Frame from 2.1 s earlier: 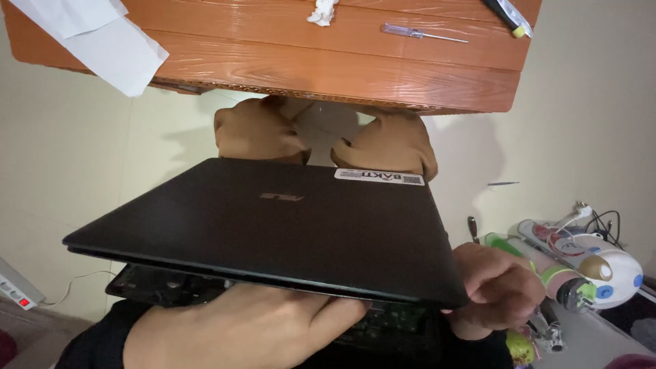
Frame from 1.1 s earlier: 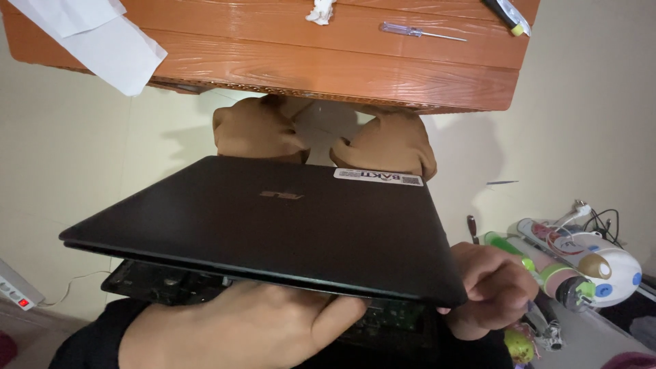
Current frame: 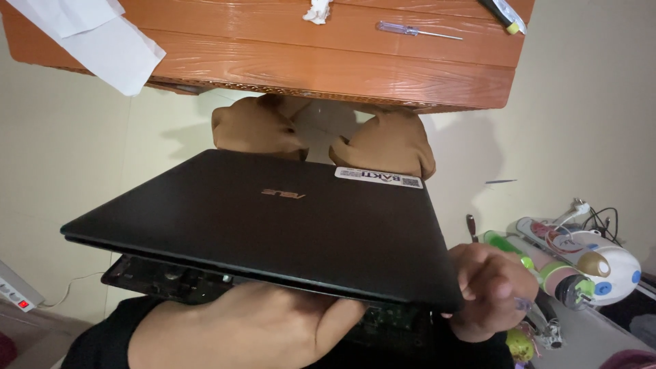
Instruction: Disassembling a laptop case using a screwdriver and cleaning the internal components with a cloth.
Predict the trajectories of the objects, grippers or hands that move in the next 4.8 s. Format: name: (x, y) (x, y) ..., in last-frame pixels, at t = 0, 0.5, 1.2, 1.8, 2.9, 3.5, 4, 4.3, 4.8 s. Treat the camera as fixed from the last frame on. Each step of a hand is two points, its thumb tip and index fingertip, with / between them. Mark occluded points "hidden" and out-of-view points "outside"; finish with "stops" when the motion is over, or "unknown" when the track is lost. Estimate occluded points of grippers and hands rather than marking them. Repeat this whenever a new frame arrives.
long screwdriver with clear purple handle: (521, 303) (517, 297) (522, 295) (517, 292) (520, 342) (546, 349) (530, 343) (531, 350) (512, 367)
left hand: (320, 313)/(362, 278) (318, 317)/(356, 292) (314, 318)/(361, 286) (315, 317)/(366, 282) (325, 318)/(353, 296) (325, 313)/(349, 296) (324, 314)/(351, 293) (323, 314)/(352, 293) (324, 311)/(359, 283)
right hand: (504, 284)/(478, 301) (505, 283)/(483, 294) (519, 281)/(486, 289) (509, 279)/(477, 287) (482, 324)/(480, 332) (532, 339)/(508, 332) (504, 329)/(490, 335) (515, 340)/(492, 337) (488, 343)/(475, 347)

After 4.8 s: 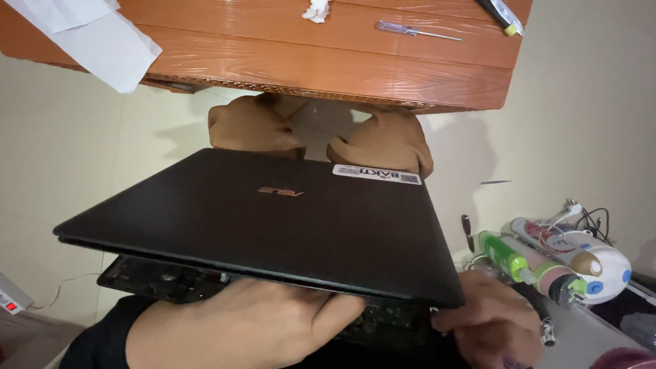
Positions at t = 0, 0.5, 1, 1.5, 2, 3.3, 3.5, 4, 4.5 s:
long screwdriver with clear purple handle: (512, 362) (546, 349) (537, 344) (551, 356) hidden hidden hidden (507, 310) (505, 309)
left hand: (325, 309)/(361, 281) (327, 311)/(358, 284) (327, 316)/(360, 289) (328, 315)/(359, 286) (328, 313)/(357, 291) (329, 313)/(371, 279) (332, 312)/(366, 284) (330, 313)/(371, 280) (329, 312)/(375, 277)
right hand: (489, 339)/(476, 343) (518, 319)/(523, 323) (507, 321)/(517, 316) (495, 318)/(535, 311) (513, 329)/(486, 323) (531, 353)/(503, 339) (526, 349)/(503, 344) (543, 333)/(488, 317) (545, 327)/(514, 290)

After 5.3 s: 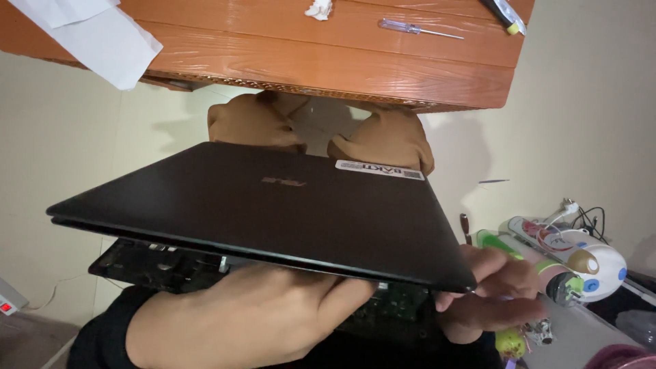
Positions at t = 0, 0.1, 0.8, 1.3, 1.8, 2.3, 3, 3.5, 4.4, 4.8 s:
black ASUS laptop: (286, 219) (283, 220) (284, 222) (271, 242) (272, 273) (280, 263) (268, 238) (298, 187) (277, 292) (279, 294)
long screwdriver with clear purple handle: (502, 297) (501, 296) (568, 277) (486, 254) (462, 224) (460, 248) (430, 252) (430, 198) (419, 241) (426, 247)
steel ruler: hidden hidden (258, 261) (263, 263) (268, 264) (272, 265) (264, 234) (279, 174) hidden hidden
left hand: (323, 300)/(372, 266) (322, 302)/(370, 270) (317, 310)/(367, 279) (331, 334)/(381, 288) (354, 352)/(394, 310) outside (86, 185)/(114, 153) (166, 98)/(210, 85) (103, 254)/(155, 208) outside
right hand: (544, 311)/(498, 281) (550, 307)/(512, 277) (560, 297)/(608, 335) (478, 284)/(479, 226) (460, 275)/(432, 227) (451, 276)/(429, 225) (429, 283)/(407, 233) (445, 241)/(426, 203) (442, 295)/(420, 258) (437, 299)/(428, 271)

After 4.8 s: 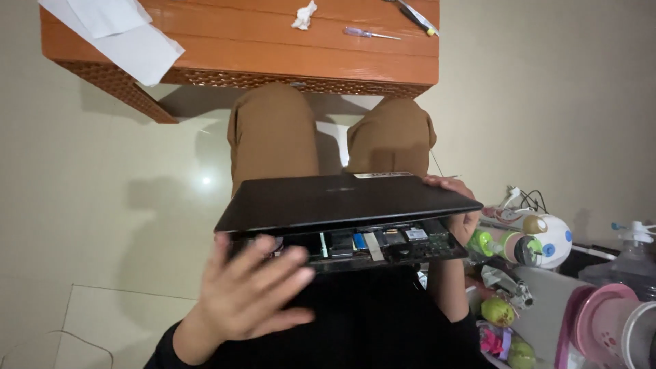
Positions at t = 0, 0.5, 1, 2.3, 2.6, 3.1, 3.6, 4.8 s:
black ASUS laptop: (344, 215) (343, 217) (342, 214) (361, 245) (363, 252) (354, 237) (342, 220) (339, 218)
long screwdriver with clear purple handle: (438, 167) (441, 170) (524, 209) hidden hidden (500, 262) (541, 264) (501, 267)
steel ruler: hidden hidden hidden (375, 242) (375, 254) (359, 236) hidden hidden
left hand: (310, 312)/(304, 261) (335, 259)/(352, 218) (334, 262)/(350, 217) (347, 266)/(361, 209) (349, 271)/(363, 216) (344, 269)/(355, 212) (338, 266)/(351, 218) (337, 263)/(348, 214)
right hand: (455, 200)/(442, 186) (453, 203)/(438, 188) (584, 226)/(553, 215) (430, 321)/(415, 334) (431, 310)/(420, 321) (511, 246)/(502, 240) (555, 275)/(571, 269) (498, 282)/(519, 267)

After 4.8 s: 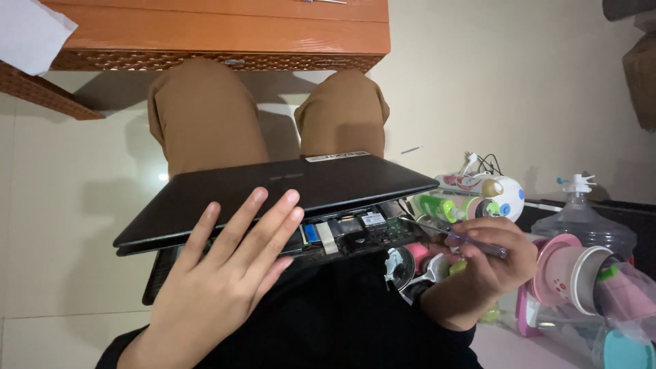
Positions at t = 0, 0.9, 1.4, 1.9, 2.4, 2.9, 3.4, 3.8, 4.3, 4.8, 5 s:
black ASUS laptop: (285, 207) (281, 210) (284, 212) (281, 213) (281, 216) (301, 226) (303, 236) (307, 235) (298, 238) (311, 212) (314, 202)
long screwdriver with clear purple handle: (461, 238) (459, 237) (450, 248) (429, 250) (430, 255) (454, 270) (457, 205) (457, 191) (450, 188) (464, 180) (465, 175)
steel ruler: hidden hidden hidden hidden hidden hidden (295, 237) (286, 237) (289, 240) (297, 212) (294, 217)
left hand: (288, 256)/(294, 201) (289, 254)/(293, 201) (287, 254)/(292, 199) (305, 277)/(296, 200) (302, 275)/(297, 201) (282, 277)/(309, 209) (294, 285)/(307, 209) (188, 307)/(111, 244) (157, 302)/(144, 194) (143, 237)/(111, 205) (140, 246)/(125, 227)
right hand: (459, 253)/(478, 236) (467, 243)/(483, 236) (457, 252)/(469, 248) (431, 261)/(447, 252) (428, 269)/(444, 257) (475, 315)/(484, 294) (393, 225)/(392, 222) (402, 212)/(397, 196) (403, 203)/(394, 187) (414, 198)/(404, 183) (416, 193)/(407, 179)

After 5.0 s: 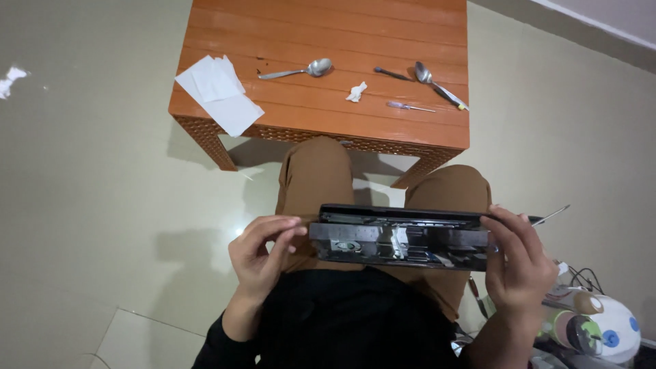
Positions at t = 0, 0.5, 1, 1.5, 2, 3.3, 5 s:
black ASUS laptop: (408, 236) (411, 252) (407, 234) (411, 235) (410, 237) (426, 243) (405, 264)
long screwdriver with clear purple handle: (535, 223) (535, 230) (522, 213) (524, 211) (526, 214) (534, 212) (531, 262)
steel ruler: (398, 235) (403, 255) (399, 245) (402, 246) (402, 248) (425, 257) hidden
left hand: (299, 236)/(297, 221) (330, 236)/(330, 215) (322, 210)/(324, 191) (328, 211)/(325, 194) (321, 222)/(322, 200) (412, 267)/(392, 256) (339, 315)/(349, 285)
right hand: (493, 237)/(485, 223) (491, 240)/(481, 227) (500, 213)/(482, 206) (497, 214)/(481, 205) (500, 216)/(478, 207) (507, 218)/(486, 208) (508, 288)/(499, 282)

